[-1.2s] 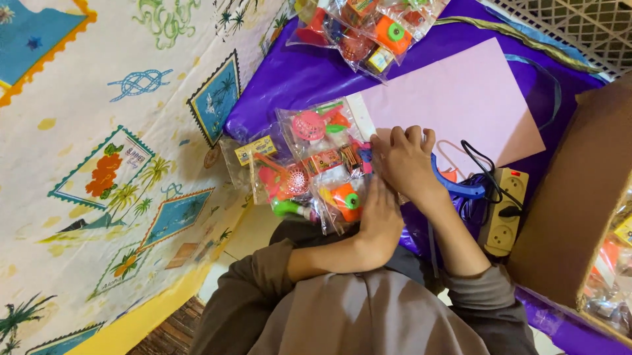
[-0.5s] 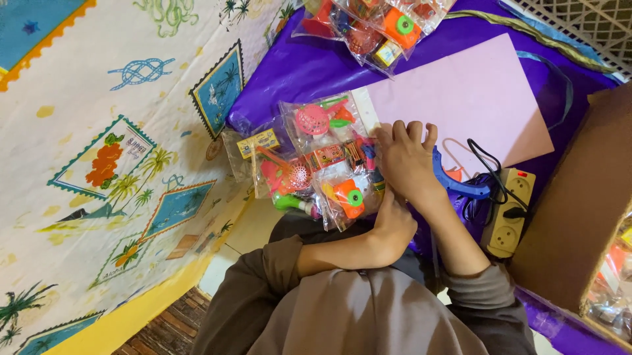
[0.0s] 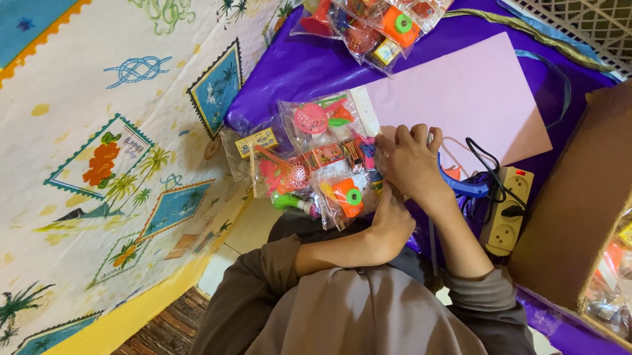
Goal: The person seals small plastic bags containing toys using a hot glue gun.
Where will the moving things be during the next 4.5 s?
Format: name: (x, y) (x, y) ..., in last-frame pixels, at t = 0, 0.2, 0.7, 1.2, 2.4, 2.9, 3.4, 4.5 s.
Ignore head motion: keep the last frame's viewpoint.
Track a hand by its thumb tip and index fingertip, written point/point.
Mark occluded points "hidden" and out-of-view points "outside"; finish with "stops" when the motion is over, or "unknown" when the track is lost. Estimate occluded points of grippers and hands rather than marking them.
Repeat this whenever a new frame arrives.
left hand: (388, 221)/(394, 221) (390, 220)/(395, 220) (389, 222)/(392, 223) (405, 226)/(391, 204) (365, 110)/(357, 113) (364, 117)/(357, 115) (365, 113)/(355, 110) (371, 113)/(366, 107)
right hand: (390, 160)/(381, 143) (386, 157)/(379, 142) (395, 154)/(384, 138) (392, 154)/(380, 146) (382, 155)/(379, 141) (378, 151)/(374, 135) (380, 157)/(378, 144) (377, 154)/(376, 132)

